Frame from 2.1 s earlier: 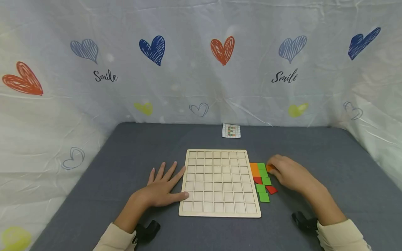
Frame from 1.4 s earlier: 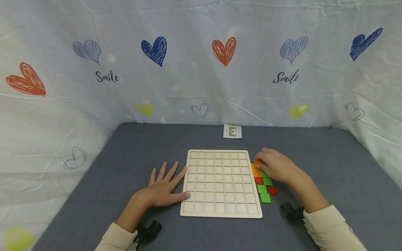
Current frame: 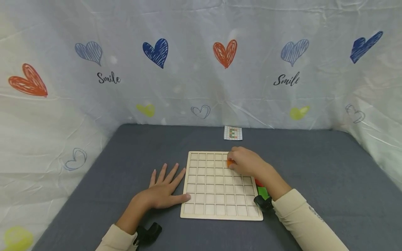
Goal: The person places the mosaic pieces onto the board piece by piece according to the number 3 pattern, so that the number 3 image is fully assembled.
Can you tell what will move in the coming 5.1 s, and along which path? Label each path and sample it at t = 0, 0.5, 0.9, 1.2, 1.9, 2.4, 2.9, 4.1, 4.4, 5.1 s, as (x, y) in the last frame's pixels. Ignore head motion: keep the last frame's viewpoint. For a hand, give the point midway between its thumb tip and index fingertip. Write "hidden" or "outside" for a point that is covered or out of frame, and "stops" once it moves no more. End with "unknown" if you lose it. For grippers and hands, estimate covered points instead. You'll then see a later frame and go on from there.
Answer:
green square tile: hidden hidden hidden hidden (263, 168) (264, 163) (264, 161) (254, 158) (247, 158) (229, 164)
right hand: (229, 168) (227, 167) (226, 167) (238, 155) (262, 169) (263, 164) (261, 162) (251, 158) (244, 158) (228, 166)

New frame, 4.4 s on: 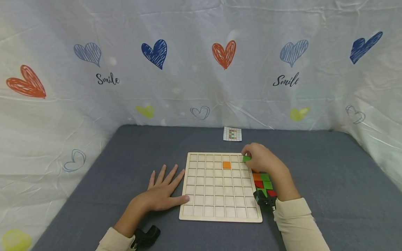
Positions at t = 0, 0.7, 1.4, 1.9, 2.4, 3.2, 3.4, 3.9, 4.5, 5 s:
green square tile: (247, 159) (228, 165) (219, 165) stops
red quarter-circle tile: (272, 193) (272, 193) (272, 193) (272, 193) (272, 193) (270, 192) (272, 187) (276, 183) (275, 180) (267, 176)
right hand: (243, 159) (228, 167) (222, 168) (221, 168) (219, 166) (270, 192) (275, 190) (276, 186) (275, 184) (265, 178)

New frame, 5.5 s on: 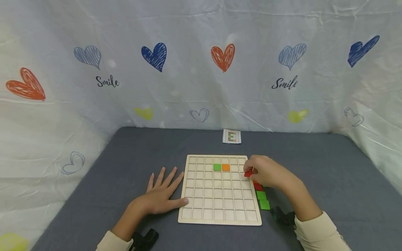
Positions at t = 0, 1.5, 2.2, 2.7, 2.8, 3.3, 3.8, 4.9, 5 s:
red quarter-circle tile: (249, 174) (215, 168) (207, 168) stops
right hand: (247, 176) (220, 165) (213, 165) (210, 170) (209, 170) (215, 180) (248, 167) (261, 173) (260, 172)

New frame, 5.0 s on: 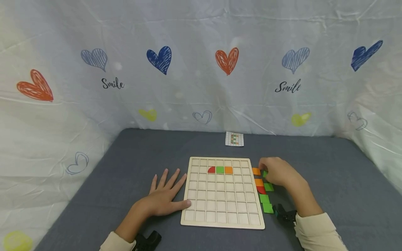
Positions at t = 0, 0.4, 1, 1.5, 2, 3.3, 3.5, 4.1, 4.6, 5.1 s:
green square tile: (266, 174) (262, 171) (254, 171) (246, 174) (230, 177) (211, 178) stops
right hand: (263, 174) (256, 173) (253, 172) (244, 175) (230, 176) (211, 179) (215, 182) (241, 173) (256, 172) (256, 172)

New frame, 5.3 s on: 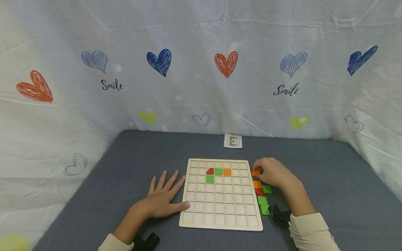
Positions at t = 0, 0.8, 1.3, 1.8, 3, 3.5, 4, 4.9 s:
orange square tile: (256, 173) (239, 177) (227, 184) (215, 188) (211, 187) stops
green square tile: (267, 189) (267, 189) (267, 189) (267, 189) (267, 189) (267, 188) (267, 186) (258, 185)
right hand: (255, 174) (237, 178) (227, 185) (217, 191) (226, 189) unknown

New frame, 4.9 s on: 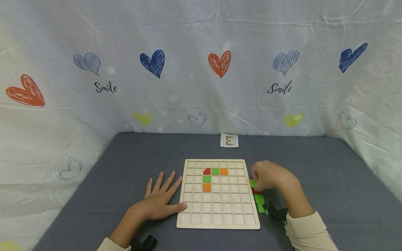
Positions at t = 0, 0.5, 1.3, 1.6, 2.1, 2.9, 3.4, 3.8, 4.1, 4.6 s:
green square tile: (254, 183) (246, 185) (231, 183) (223, 186) (216, 187) stops
right hand: (261, 183) (251, 185) (234, 185) (227, 187) (219, 190) (241, 198) (262, 215) (263, 215) (263, 215) (258, 209)

